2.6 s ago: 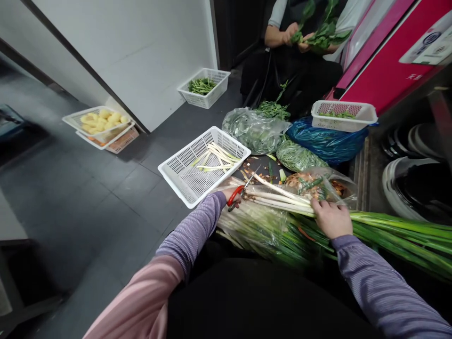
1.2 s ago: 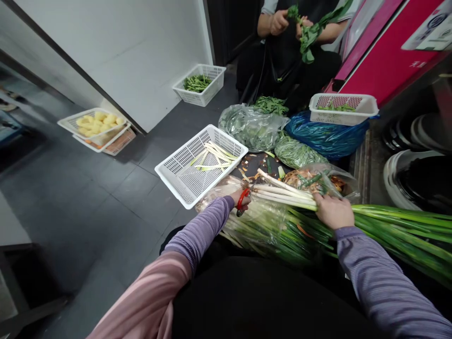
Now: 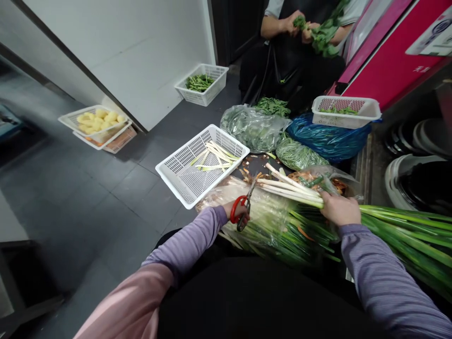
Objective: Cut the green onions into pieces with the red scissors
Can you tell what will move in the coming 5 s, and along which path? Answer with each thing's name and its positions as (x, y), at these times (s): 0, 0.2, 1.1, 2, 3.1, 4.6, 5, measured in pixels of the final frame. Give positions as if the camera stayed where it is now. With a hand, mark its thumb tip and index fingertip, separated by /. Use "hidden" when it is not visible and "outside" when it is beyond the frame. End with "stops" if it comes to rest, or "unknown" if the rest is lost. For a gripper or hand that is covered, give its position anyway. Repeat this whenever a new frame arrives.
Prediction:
red-handled scissors: (244, 204) (248, 214) hidden (244, 206) (248, 195) (248, 192) (256, 192)
bunch of green onions: (338, 205) (338, 206) (337, 211) (341, 207) (341, 208) (347, 206) (322, 189)
left hand: (249, 215)/(249, 215) (250, 226)/(250, 226) unknown
right hand: (324, 203)/(323, 198) (324, 204)/(323, 197) (322, 213)/(320, 208) (327, 207)/(326, 201) (327, 206)/(325, 197) (330, 204)/(330, 195) (307, 197)/(305, 187)

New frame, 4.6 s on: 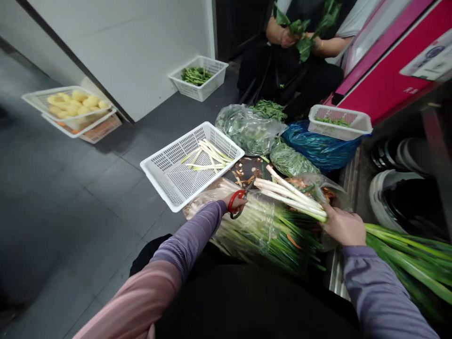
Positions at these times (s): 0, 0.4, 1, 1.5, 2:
red-handled scissors: (240, 198) (250, 201) (201, 198) (203, 195) (221, 195)
bunch of green onions: (339, 219) (319, 203) (221, 230) (215, 226) (230, 215)
left hand: (247, 203)/(242, 206) (260, 196)/(257, 204) (216, 200)/(220, 183) (224, 202)/(215, 185) (238, 211)/(233, 188)
right hand: (322, 216)/(322, 206) (303, 211)/(301, 199) (211, 248)/(216, 230) (203, 248)/(213, 214) (210, 184)/(224, 174)

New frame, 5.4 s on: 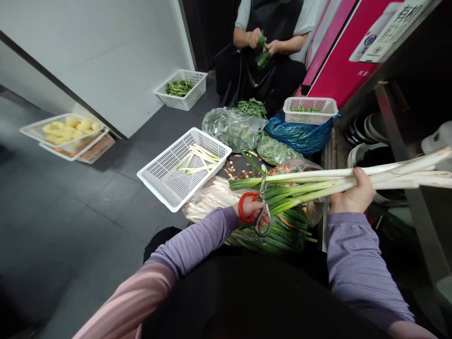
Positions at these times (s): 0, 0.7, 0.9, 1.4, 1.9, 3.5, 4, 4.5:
red-handled scissors: (258, 204) (263, 206) (264, 203) (269, 225) (272, 228) (286, 235) (284, 235) (281, 232)
bunch of green onions: hidden (341, 182) (339, 181) (344, 183) (348, 183) (331, 184) (328, 184) (335, 183)
left hand: (267, 204)/(267, 212) (266, 214)/(275, 218) (271, 201)/(272, 207) (269, 235)/(280, 241) (270, 241)/(286, 247) (298, 249)/(295, 242) (292, 247)/(291, 239) (291, 248)/(294, 243)

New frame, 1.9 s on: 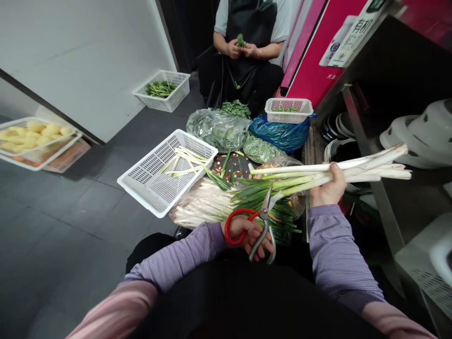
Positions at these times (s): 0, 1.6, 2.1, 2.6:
red-handled scissors: (256, 224) (271, 230) (269, 229) (265, 227)
bunch of green onions: (321, 176) (308, 178) (306, 178) (312, 177)
left hand: (254, 237)/(270, 240) (281, 242)/(279, 235) (276, 240)/(276, 233) (274, 241)/(278, 236)
right hand: (331, 166)/(333, 165) (323, 166)/(322, 167) stops

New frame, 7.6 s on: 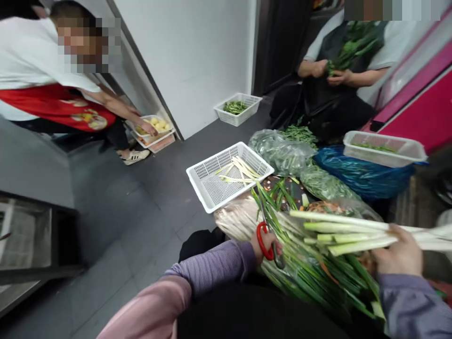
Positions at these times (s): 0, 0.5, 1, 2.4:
red-handled scissors: (269, 241) (220, 207) (233, 210) (257, 219)
bunch of green onions: hidden (258, 160) (243, 167) (243, 167)
left hand: (277, 240)/(279, 242) (230, 202)/(228, 202) (243, 206)/(242, 207) (268, 221)/(267, 220)

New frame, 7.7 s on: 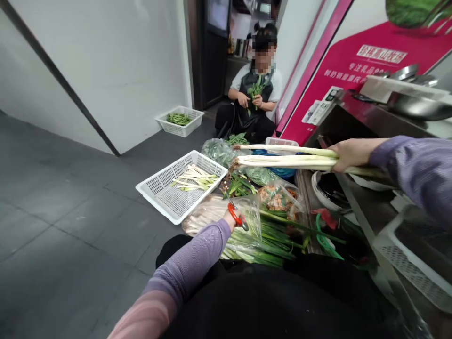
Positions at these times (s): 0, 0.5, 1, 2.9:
red-handled scissors: (237, 217) (223, 218) (234, 201) (235, 201)
bunch of green onions: (332, 160) (282, 185) (300, 204) (295, 205)
left hand: (243, 214)/(242, 213) (228, 228)/(224, 220) (241, 208)/(238, 203) (238, 203)/(239, 203)
right hand: (330, 167)/(330, 159) (273, 187)/(273, 179) (294, 204)/(292, 197) (289, 204)/(289, 199)

